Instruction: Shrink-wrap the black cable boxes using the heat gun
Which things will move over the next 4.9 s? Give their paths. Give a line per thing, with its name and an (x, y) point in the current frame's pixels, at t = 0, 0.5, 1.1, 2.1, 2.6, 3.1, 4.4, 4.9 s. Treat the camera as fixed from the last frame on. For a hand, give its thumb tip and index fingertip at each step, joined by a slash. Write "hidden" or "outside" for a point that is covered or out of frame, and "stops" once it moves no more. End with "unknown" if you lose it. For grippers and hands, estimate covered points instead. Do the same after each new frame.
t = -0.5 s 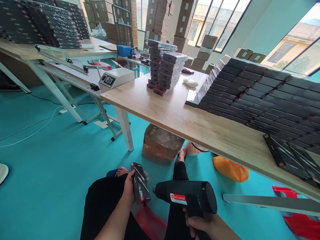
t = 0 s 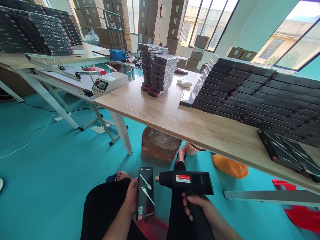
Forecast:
black heat gun: (187, 182) (171, 191) (188, 175) (184, 170) (172, 168) (176, 180) (175, 189) (182, 182)
black cable box: (146, 193) (148, 183) (149, 191) (147, 189) (146, 189) (145, 189) (135, 179) (136, 179)
left hand: (142, 179)/(142, 176) (145, 177)/(148, 175) (144, 179)/(144, 180) (145, 178)/(146, 177) (144, 178)/(146, 173) (142, 179)/(141, 173) (132, 173)/(135, 171) unknown
right hand: (187, 196)/(183, 195) (176, 215)/(173, 212) (188, 187)/(182, 186) (178, 192)/(174, 190) (174, 194)/(172, 190) (183, 204)/(181, 202) (176, 210)/(174, 209) (176, 205)/(173, 203)

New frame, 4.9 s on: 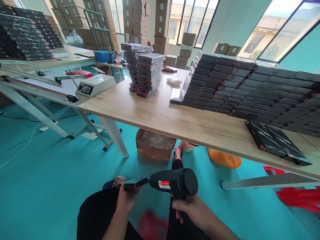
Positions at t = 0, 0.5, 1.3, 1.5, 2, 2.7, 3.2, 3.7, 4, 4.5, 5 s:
black heat gun: (175, 182) (179, 181) (181, 191) (175, 183) (169, 161) (185, 185) (184, 178) (167, 186) (161, 194) (159, 195) (165, 196)
black cable box: (130, 185) (131, 185) (137, 188) (140, 192) (142, 196) (132, 193) (139, 199) (139, 201) (139, 193) (141, 194) (138, 192)
right hand: (170, 207)/(168, 204) (177, 199)/(174, 198) (181, 216)/(176, 212) (175, 204)/(172, 202) (168, 177)/(167, 176) (186, 200)/(181, 200) (184, 189)/(179, 189) (171, 203)/(168, 199) (168, 217)/(168, 214) (165, 223)/(164, 223) unknown

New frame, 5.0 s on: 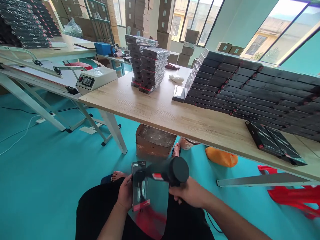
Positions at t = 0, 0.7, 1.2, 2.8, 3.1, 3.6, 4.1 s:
black heat gun: (168, 190) (174, 192) (167, 187) (185, 166) (186, 165) (168, 169) (185, 166)
black cable box: (140, 186) (134, 182) (129, 179) (145, 177) (144, 177) (137, 179) (145, 177)

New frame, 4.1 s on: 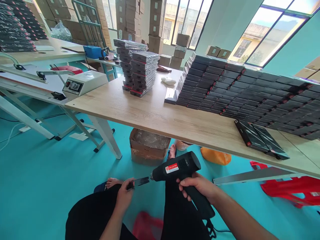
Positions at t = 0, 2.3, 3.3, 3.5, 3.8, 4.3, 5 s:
black heat gun: (178, 169) (156, 190) (196, 184) (191, 184) (165, 187) (195, 180) (194, 184)
black cable box: (139, 182) (128, 191) (135, 181) (137, 182) (131, 186) (137, 191) (137, 187)
left hand: (133, 187)/(135, 180) (126, 180)/(133, 176) (134, 183)/(134, 177) (134, 185)/(135, 177) (134, 188)/(136, 180) (137, 184)/(134, 179) (138, 189)/(140, 183)
right hand: (181, 183)/(178, 181) (167, 216)/(166, 213) (198, 202)/(195, 202) (192, 203)/(188, 203) (166, 212)/(165, 212) (192, 194)/(189, 195) (193, 200)/(189, 199)

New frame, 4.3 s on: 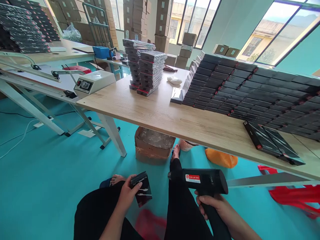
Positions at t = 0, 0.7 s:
left hand: (142, 181)/(139, 176) (143, 187)/(145, 181)

